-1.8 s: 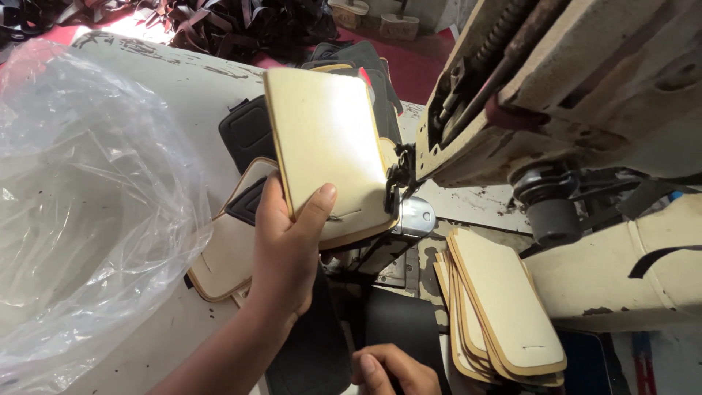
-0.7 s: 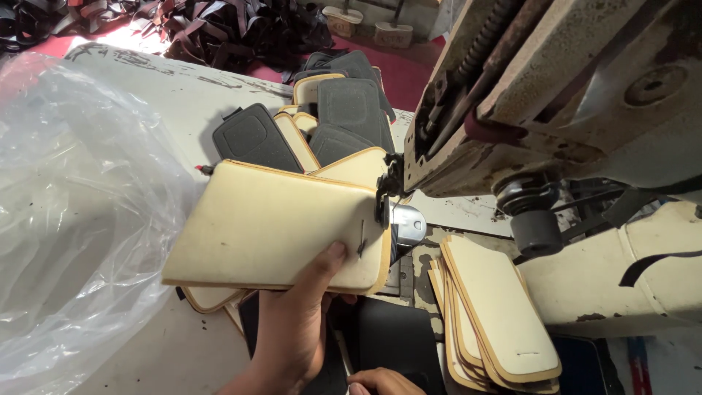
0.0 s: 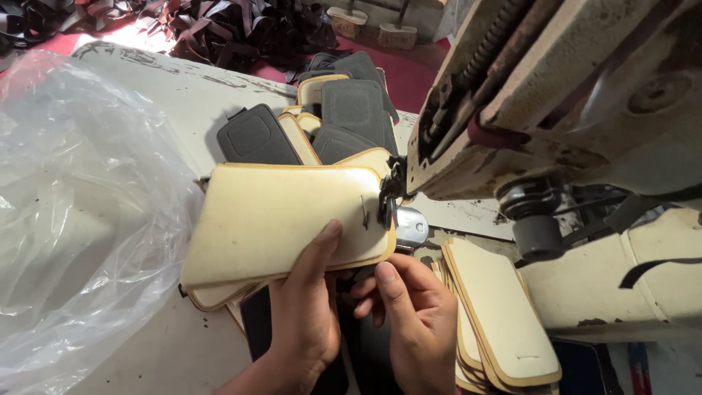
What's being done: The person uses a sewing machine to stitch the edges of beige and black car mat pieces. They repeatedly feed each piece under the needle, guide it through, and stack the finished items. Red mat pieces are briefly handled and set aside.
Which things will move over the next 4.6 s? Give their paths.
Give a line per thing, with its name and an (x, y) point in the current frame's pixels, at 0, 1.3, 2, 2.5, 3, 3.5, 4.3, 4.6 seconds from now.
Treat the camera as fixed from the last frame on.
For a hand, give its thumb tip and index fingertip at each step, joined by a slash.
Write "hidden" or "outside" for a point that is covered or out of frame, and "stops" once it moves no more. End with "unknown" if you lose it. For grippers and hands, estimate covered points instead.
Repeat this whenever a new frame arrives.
beige and black mat piece: (291, 223) (296, 230) (305, 259) (320, 276) (330, 292) (338, 291) (337, 278) (339, 260)
left hand: (329, 231)/(330, 216) (313, 237)/(323, 226) (316, 264)/(350, 249) (331, 366)/(331, 327) (319, 283)/(307, 234) (329, 322)/(329, 263) (332, 316)/(322, 245) (334, 292)/(327, 231)
right hand: (386, 273)/(367, 256) (381, 259)/(362, 257) (379, 258)/(360, 261) (385, 293)/(362, 277) (394, 285)/(366, 274) (393, 310)/(368, 298) (394, 301)/(367, 304) (395, 287)/(370, 299)

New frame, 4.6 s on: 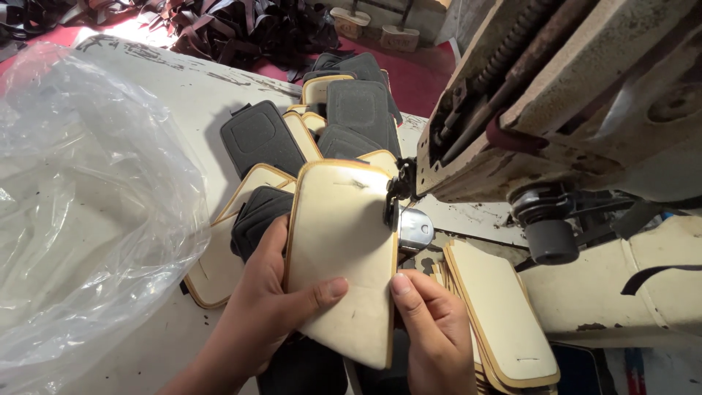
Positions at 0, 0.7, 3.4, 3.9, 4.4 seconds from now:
beige and black mat piece: (343, 258) (345, 218) (359, 231) (396, 291) (403, 310)
left hand: (339, 290)/(332, 229) (346, 247)/(331, 187) (354, 218)/(348, 223) (370, 312)/(377, 297) (369, 356)/(400, 310)

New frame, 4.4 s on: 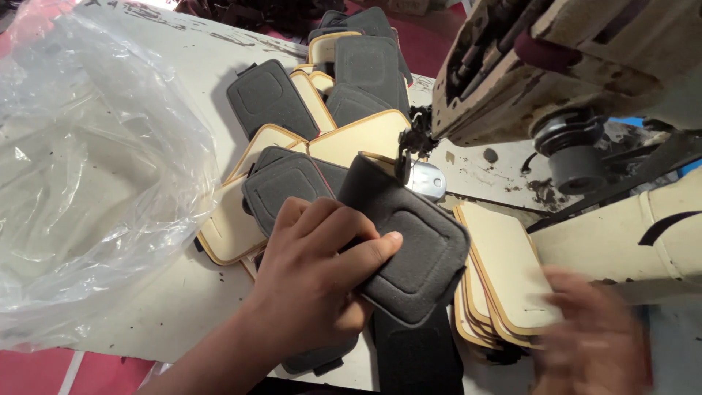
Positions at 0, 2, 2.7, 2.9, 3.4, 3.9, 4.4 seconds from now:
beige and black mat piece: (400, 241) (340, 220) (354, 224) (356, 200) (357, 197) (363, 194) (364, 186)
left hand: (368, 286)/(398, 240) (358, 255)/(362, 244) (344, 282)/(374, 202) (357, 258)/(371, 172) (354, 239)/(379, 172) (353, 233)/(384, 167) (354, 222)/(380, 159)
right hand: (578, 313)/(570, 281) (457, 317)/(440, 277) (399, 268)/(416, 238) (396, 239)/(412, 210) (397, 236)/(414, 206) (406, 233)/(424, 211) (406, 223)/(427, 207)

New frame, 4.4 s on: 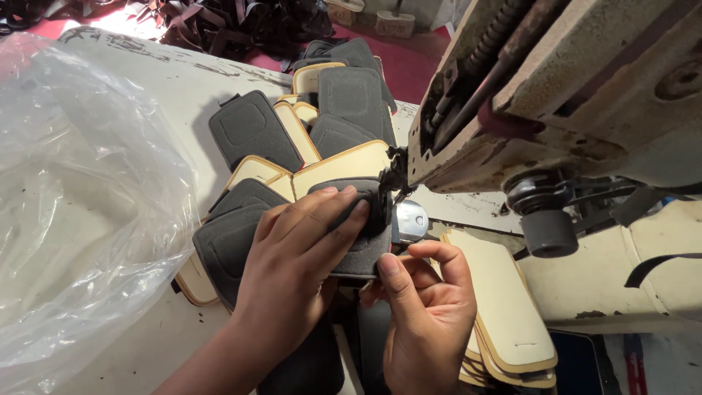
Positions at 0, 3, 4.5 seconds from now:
beige and black mat piece: (349, 228) (253, 240) (253, 240)
black embossed panel: (373, 349) (373, 349) (390, 387)
left hand: (338, 266)/(363, 205) (296, 246)/(316, 170) (349, 392)/(356, 369)
right hand: (391, 267)/(412, 249) outside/(654, 375) outside/(404, 349)

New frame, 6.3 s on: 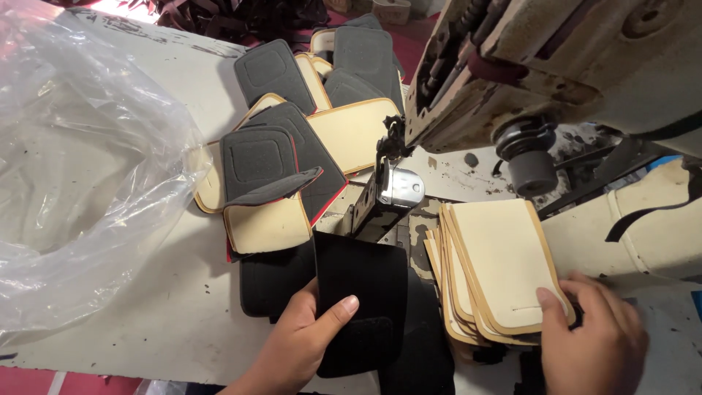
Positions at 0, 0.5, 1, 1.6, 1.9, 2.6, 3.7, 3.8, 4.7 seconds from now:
beige panel with tan edge: (507, 263) (373, 306) (341, 303) (333, 302) (330, 286) (327, 239) (328, 231) stops
black embossed panel: (360, 304) (313, 282) hidden hidden hidden hidden hidden hidden hidden
left hand: (349, 307)/(362, 290) (326, 290)/(351, 269) (300, 281)/(332, 263) (293, 287)/(319, 266) (293, 266)/(322, 255) (300, 202)/(329, 204) (302, 196)/(329, 199) (300, 193)/(327, 196) (306, 263)/(326, 230)
right hand: (552, 303)/(566, 295) (424, 362)/(429, 350) (390, 364)/(410, 314) (397, 355)/(401, 307) (390, 321)/(375, 311) (380, 273)/(362, 271) unknown

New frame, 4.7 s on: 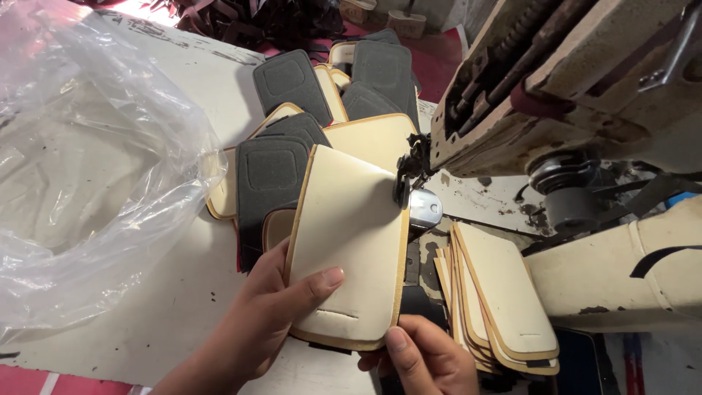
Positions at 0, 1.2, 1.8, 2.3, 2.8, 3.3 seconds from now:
beige panel with tan edge: (349, 248) (351, 212) (355, 181) (344, 167) (306, 200) (306, 209)
left hand: (332, 283)/(349, 248) (344, 232)/(351, 206) (345, 193)/(352, 170) (341, 176)/(341, 155) (341, 235)/(343, 224) (361, 230)/(365, 217)
right hand: (395, 337)/(374, 328) (407, 286)/(377, 286) (408, 246)/(377, 249) (395, 263)/(363, 267) (374, 326)/(356, 330) (376, 332)/(360, 335)

